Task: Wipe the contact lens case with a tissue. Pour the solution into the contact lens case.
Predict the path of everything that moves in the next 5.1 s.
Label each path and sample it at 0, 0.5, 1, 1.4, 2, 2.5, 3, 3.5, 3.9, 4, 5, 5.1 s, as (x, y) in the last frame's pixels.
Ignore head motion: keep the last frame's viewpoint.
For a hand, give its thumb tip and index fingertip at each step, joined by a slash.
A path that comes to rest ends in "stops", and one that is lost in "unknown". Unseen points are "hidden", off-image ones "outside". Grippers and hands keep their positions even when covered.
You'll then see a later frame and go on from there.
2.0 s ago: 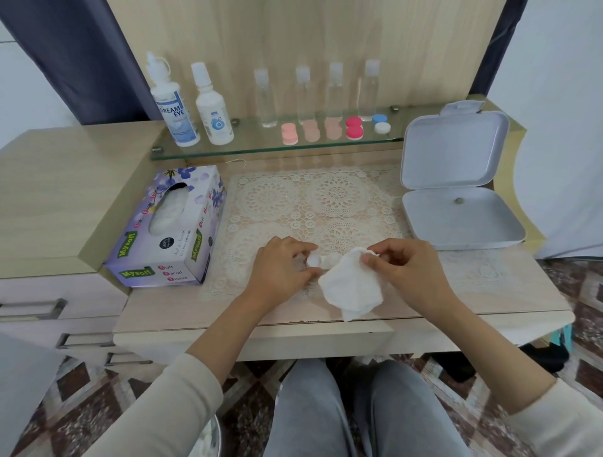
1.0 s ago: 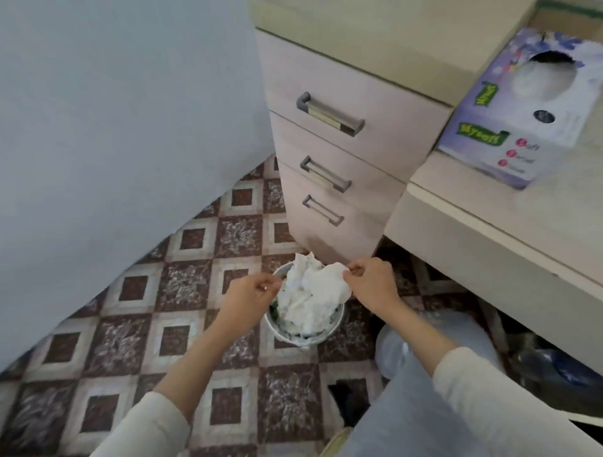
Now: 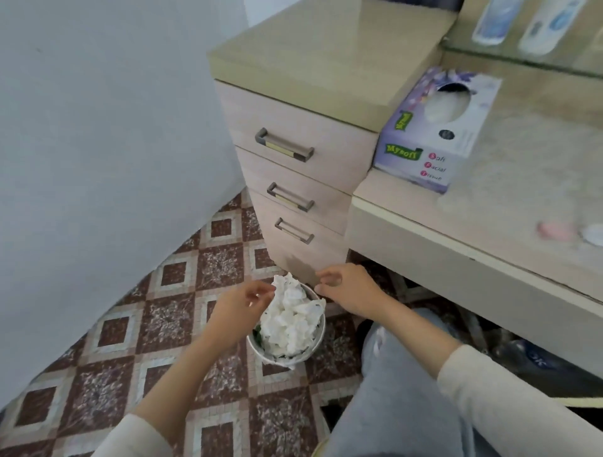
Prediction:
small white solution bottle: (551, 24) (551, 24) (551, 24) (551, 24) (553, 11) (602, 40) outside outside outside outside outside outside
white bottle cap: outside outside outside outside outside outside outside outside outside outside outside (599, 139)
left hand: (273, 289)/(278, 290) (434, 250)/(448, 251) (587, 133)/(587, 129) (598, 12)/outside (565, 19)/(528, 7) outside/(584, 38) outside outside outside outside outside outside
right hand: (312, 285)/(314, 271) (544, 255)/(531, 229) outside outside outside outside outside outside outside outside outside outside

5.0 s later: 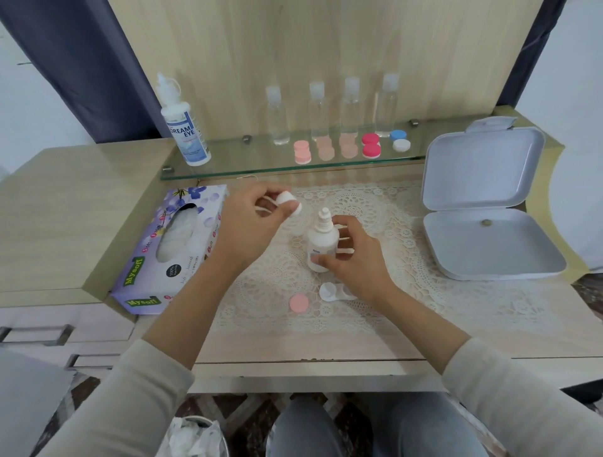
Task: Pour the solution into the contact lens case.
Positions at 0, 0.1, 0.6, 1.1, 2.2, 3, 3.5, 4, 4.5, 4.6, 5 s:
small white solution bottle: (322, 247) (328, 246) (380, 234) (375, 265) (365, 266) (367, 263) (390, 263) (390, 265) (391, 267) (395, 269) (401, 257)
white bottle cap: (287, 202) (282, 229) (285, 272) (280, 267) (280, 267) (280, 267) (280, 267) (280, 267) (280, 267) (280, 267) (313, 251)
left hand: (295, 200)/(291, 188) (289, 231)/(286, 215) (311, 269)/(300, 249) (336, 302)/(325, 286) (335, 299)/(326, 285) (336, 300)/(326, 287) (335, 299)/(325, 285) (335, 299)/(325, 284) (336, 299)/(325, 285) (335, 299)/(324, 284) (323, 282)/(313, 265)
right hand: (309, 255)/(325, 221) (314, 254)/(332, 221) (367, 255)/(376, 219) (387, 279)/(367, 246) (383, 278)/(358, 254) (379, 280)/(356, 250) (399, 280)/(376, 246) (401, 280)/(376, 252) (390, 276)/(371, 240) (391, 278)/(376, 242) (392, 267)/(405, 238)

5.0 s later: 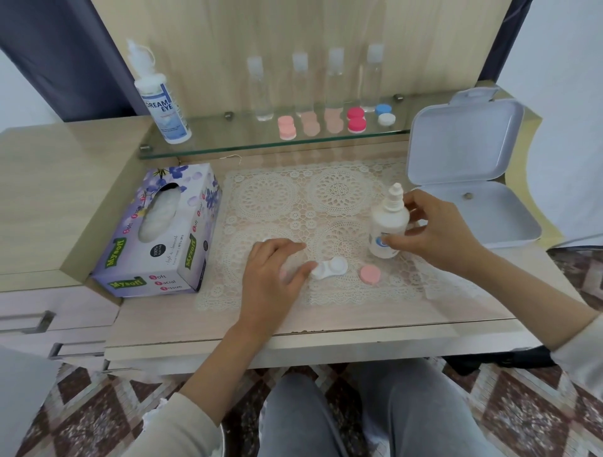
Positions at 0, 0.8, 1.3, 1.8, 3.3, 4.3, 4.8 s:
pink lens case cap: hidden hidden hidden (282, 271) (284, 267) (319, 265) (320, 266)
small white solution bottle: (387, 229) (386, 232) (385, 234) (384, 233) (389, 192) stops
white bottle cap: (301, 226) (392, 175) (399, 191) (392, 197) (398, 155) stops
left hand: (311, 257)/(301, 241) (399, 186)/(403, 159) (408, 205)/(422, 172) (348, 196)/(374, 178) (294, 275)/(289, 260) (320, 277)/(321, 256) (325, 277)/(327, 253)
right hand: (379, 240)/(391, 210) (377, 242)/(388, 211) (375, 241)/(383, 211) (374, 242)/(385, 211) (334, 270)/(332, 243) (334, 269)/(333, 253) (334, 271)/(333, 255)

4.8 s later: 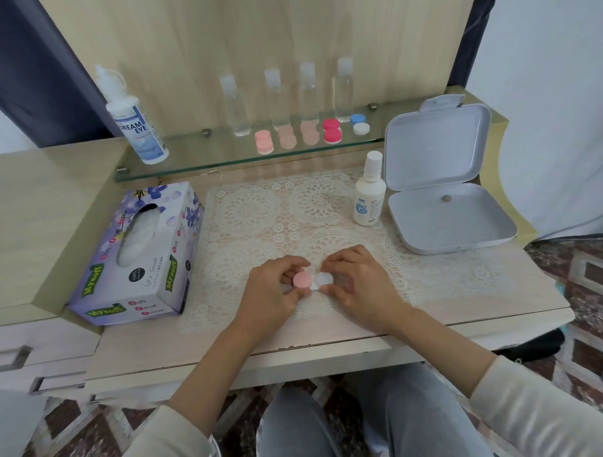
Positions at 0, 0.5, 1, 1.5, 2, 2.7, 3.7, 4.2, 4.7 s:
white contact lens case base: (314, 281) (315, 281) (314, 281) (314, 282) (314, 283) (313, 284) (313, 284) (306, 285) (247, 196)
pink lens case cap: (302, 280) (301, 279) (301, 279) (301, 280) (302, 281) (301, 281) (302, 282) (298, 289) (243, 201)
pink lens case cap: hidden (354, 283) (340, 273) (324, 275) (323, 278) (323, 280) (323, 279) (312, 274) (249, 186)
left hand: (310, 289)/(311, 264) (311, 294)/(306, 265) (304, 290)/(305, 261) (306, 287)/(306, 267) (304, 289)/(305, 269) (305, 289)/(306, 270) (306, 289)/(310, 269) (306, 295)/(301, 279) (250, 201)/(243, 195)
right hand: (319, 283)/(317, 266) (345, 289)/(340, 272) (338, 270)/(322, 260) (324, 270)/(306, 265) (323, 277)/(324, 270) (324, 280)/(322, 270) (322, 279)/(318, 267) (322, 279)/(321, 251) (357, 288)/(341, 247)

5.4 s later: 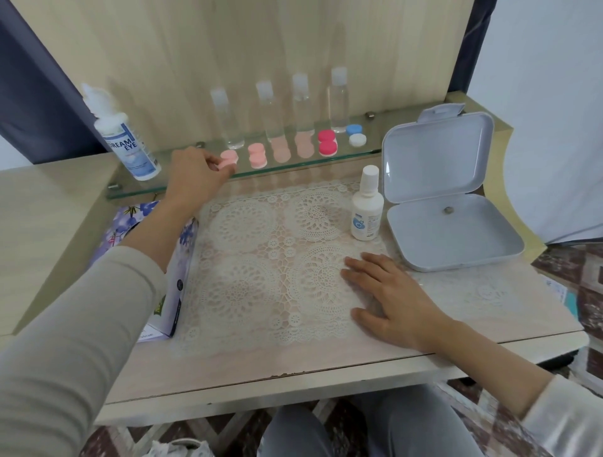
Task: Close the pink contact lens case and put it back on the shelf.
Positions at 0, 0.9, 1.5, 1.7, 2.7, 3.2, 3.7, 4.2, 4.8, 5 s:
white contact lens case base: (257, 158) (257, 158) (257, 158) (260, 157) (330, 299) (325, 298) (319, 300) (315, 301) stops
pink lens case cap: (258, 159) (258, 159) (257, 161) (260, 160) (318, 297) (313, 295) (308, 300) (303, 300) (300, 297) (285, 298)
pink lens case cap: (256, 149) (256, 149) (257, 149) (259, 149) (340, 292) (335, 293) (330, 294) (324, 295) stops
left hand: (234, 160)/(222, 158) (258, 156)/(249, 139) (261, 154)/(255, 151) (261, 154)/(252, 151) (313, 303)/(317, 280) (312, 300)/(318, 277) (309, 303)/(309, 282) (305, 306)/(312, 274) (306, 304)/(306, 284) (291, 306)/(290, 281)
right hand: (350, 309)/(340, 272) (349, 309)/(341, 272) (349, 308)/(340, 272) (349, 307)/(339, 271) (345, 304)/(340, 265) (327, 303)/(323, 284) (331, 300)/(325, 292) (326, 304)/(321, 297) (325, 304)/(319, 291) (325, 304)/(318, 289)

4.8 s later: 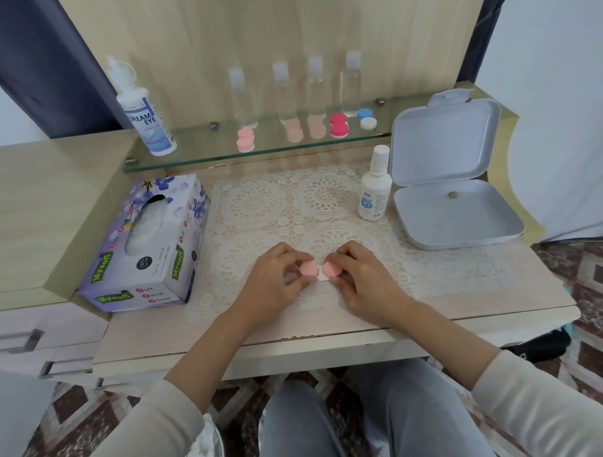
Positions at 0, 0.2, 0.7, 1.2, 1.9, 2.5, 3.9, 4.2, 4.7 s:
white contact lens case base: (321, 273) (320, 273) (320, 272) (320, 272) (319, 273) (322, 272) (372, 227) (449, 195) (468, 188)
pink lens case cap: (309, 269) (295, 269) (292, 279) stops
pink lens case cap: (332, 269) (332, 269) (332, 268) (333, 267) (333, 269) (351, 256) (355, 267) hidden hidden
left hand: (314, 276)/(314, 257) (300, 278)/(300, 255) (324, 285)/(316, 257) (321, 280)/(316, 260) (320, 279)/(315, 258) (320, 280)/(316, 258) (325, 246)/(324, 235) (397, 267)/(380, 236) (387, 275)/(372, 252)
right hand: (333, 277)/(326, 266) (332, 277)/(326, 264) (330, 278)/(325, 265) (323, 271)/(329, 261) (339, 265)/(316, 260) (348, 259)/(340, 244) (379, 237)/(382, 221) (454, 204)/(460, 191) (477, 200)/(471, 181)

